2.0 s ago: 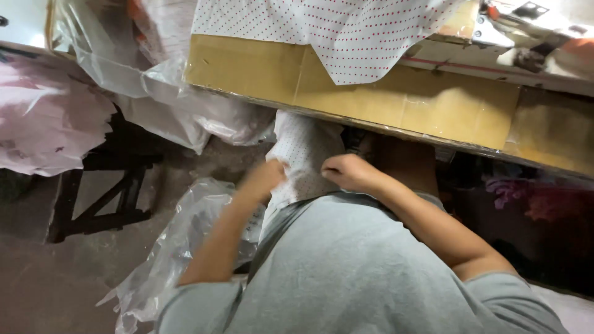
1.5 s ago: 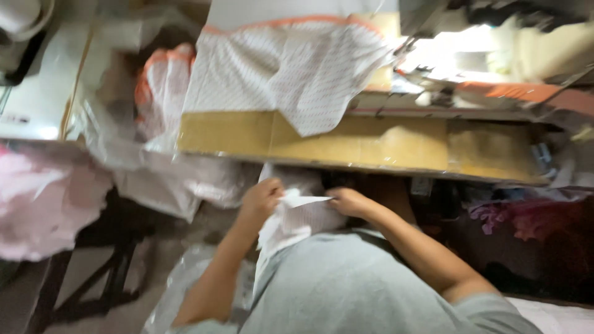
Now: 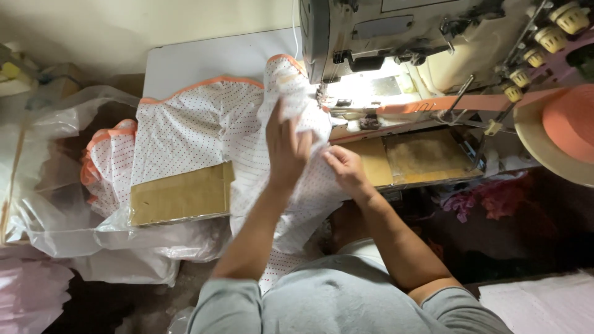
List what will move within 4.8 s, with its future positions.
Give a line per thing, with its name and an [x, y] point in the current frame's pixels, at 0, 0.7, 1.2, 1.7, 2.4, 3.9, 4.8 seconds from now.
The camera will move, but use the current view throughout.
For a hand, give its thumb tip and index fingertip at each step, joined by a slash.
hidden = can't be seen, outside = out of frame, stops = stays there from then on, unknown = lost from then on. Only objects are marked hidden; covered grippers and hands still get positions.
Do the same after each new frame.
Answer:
white polka-dot fabric piece: [278, 162] [265, 151] [255, 161] [269, 149] [274, 146] [287, 136] [279, 123]
left hand: [301, 132]/[305, 142] [312, 136]/[315, 120] [302, 95]/[283, 88] [298, 90]/[274, 74] [299, 80]/[274, 64] [292, 206]/[289, 198] [282, 98]/[280, 82]
right hand: [324, 152]/[324, 160] [313, 136]/[315, 134] [316, 176]/[315, 170] [309, 152]/[316, 160] [307, 144]/[312, 148] [323, 151]/[322, 147] [307, 148]/[308, 147]

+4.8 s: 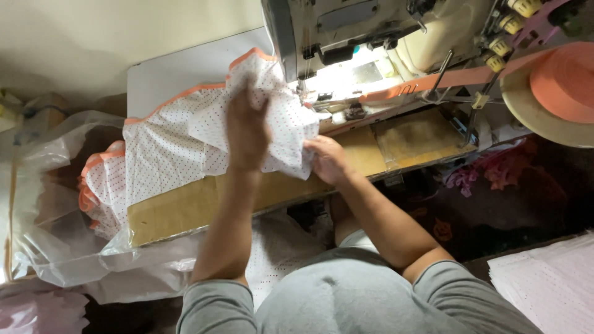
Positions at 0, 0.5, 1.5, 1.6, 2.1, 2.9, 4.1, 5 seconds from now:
white polka-dot fabric piece: [269, 121] [243, 107] [246, 77] stops
white polka-dot fabric piece: [277, 249] [277, 249] [263, 264] [266, 260] [266, 185] [275, 182] [269, 178] [286, 156]
left hand: [266, 96]/[262, 80] [292, 107]/[286, 91] [247, 255]/[252, 258] [246, 243]/[253, 245] [213, 130]/[222, 134] [289, 138]/[290, 117] [311, 130]/[314, 120] [301, 166]/[299, 156]
right hand: [299, 141]/[301, 141] [306, 139]/[301, 143] [279, 255]/[271, 246] [289, 242]/[286, 232] [304, 107]/[306, 109] [308, 138]/[304, 138] [291, 141]/[301, 138] [317, 134]/[314, 135]

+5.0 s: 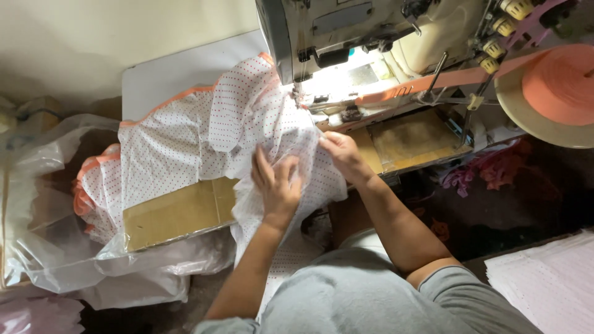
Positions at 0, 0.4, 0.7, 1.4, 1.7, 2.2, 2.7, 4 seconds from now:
white polka-dot fabric piece: [283, 162] [264, 166] [262, 156] [262, 146] [260, 142] [266, 134] [281, 144] [250, 112]
left hand: [298, 171]/[296, 161] [265, 134]/[279, 116] [295, 133]/[294, 118] [288, 113]/[290, 104] [305, 133]/[303, 114] [304, 144]/[312, 129] [297, 219]/[299, 206] [294, 125]/[288, 106]
right hand: [314, 139]/[311, 141] [304, 139]/[304, 134] [301, 141]/[300, 141] [297, 153]/[298, 157] [300, 142]/[299, 146] [303, 143]/[300, 140] [305, 131]/[304, 142] [307, 138]/[308, 141]

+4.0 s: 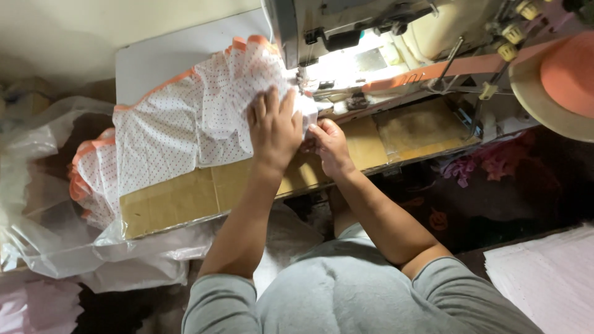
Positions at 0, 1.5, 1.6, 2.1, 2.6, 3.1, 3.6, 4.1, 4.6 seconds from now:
white polka-dot fabric piece: [251, 97] [232, 67] [232, 67] [232, 67] [232, 67] [232, 67] [232, 67] [232, 67] hidden
white polka-dot fabric piece: [288, 237] [260, 252] [257, 242] [247, 163] [253, 153] [280, 153] [293, 148] [267, 128] [260, 114]
left hand: [296, 111]/[290, 91] [247, 229]/[248, 235] [228, 232]/[227, 232] [295, 137]/[300, 109] [304, 118]/[297, 96] [284, 133]/[280, 124] [257, 163]/[268, 166] [293, 102]/[294, 91] [292, 95]/[293, 85]
right hand: [309, 125]/[310, 128] [294, 242]/[287, 238] [294, 220]/[290, 215] [307, 113]/[312, 97] [301, 146]/[300, 143] [319, 134]/[315, 135] [325, 126]/[325, 124] [307, 120]/[307, 121] [297, 134]/[298, 133]

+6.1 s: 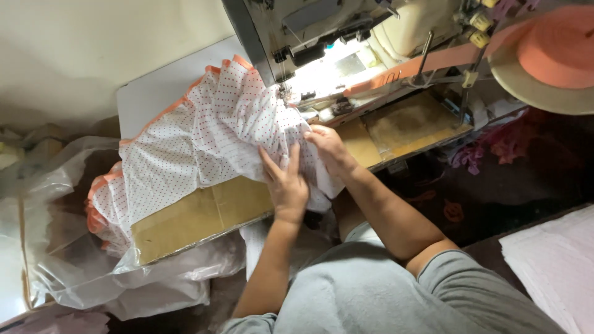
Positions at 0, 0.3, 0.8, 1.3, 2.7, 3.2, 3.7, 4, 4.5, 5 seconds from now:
white polka-dot fabric piece: [265, 130] [266, 142] [271, 137] [230, 120] [192, 92] stops
white polka-dot fabric piece: [260, 246] [260, 246] [260, 246] [260, 246] [260, 246] [260, 246] [260, 246] [260, 246] [260, 246] [231, 279]
left hand: [291, 167]/[296, 143] [276, 203]/[287, 178] [246, 150]/[264, 140] [279, 118]/[270, 99] [263, 282]/[268, 270] [259, 288]/[267, 275] [260, 290]/[266, 276] [259, 297]/[263, 284] [264, 288]/[263, 281] [263, 293]/[264, 295]
right hand: [303, 132]/[298, 131] [309, 122]/[303, 128] [307, 142]/[306, 138] [295, 133]/[295, 138] [326, 74]/[324, 66] [314, 76]/[341, 50] [313, 74]/[310, 63] [314, 83]/[300, 84] [340, 141]/[337, 137] [291, 263]/[281, 256]

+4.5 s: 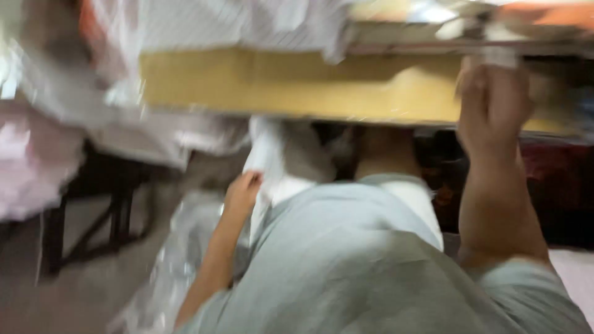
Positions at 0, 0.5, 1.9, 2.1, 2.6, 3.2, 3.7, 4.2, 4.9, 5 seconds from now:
white polka-dot fabric piece: [283, 167] [275, 160] [325, 58] [323, 44] [340, 50] [387, 52] [338, 35] [350, 18] [368, 41] [364, 40]
left hand: [260, 181]/[261, 174] [257, 186]/[257, 187] [403, 41]/[422, 2] [407, 33]/outside [411, 18]/[421, 5] [385, 46]/[412, 32] [386, 12]/[393, 4] outside outside [416, 18]/[430, 4]
right hand: [467, 67]/[461, 60] [298, 172]/[289, 160] [416, 18]/outside [388, 50]/[392, 46] [395, 33]/[390, 22] [424, 14]/[428, 22] [394, 18]/[401, 19] [403, 28]/[398, 33] [398, 24]/[404, 31] [389, 26]/[399, 32]

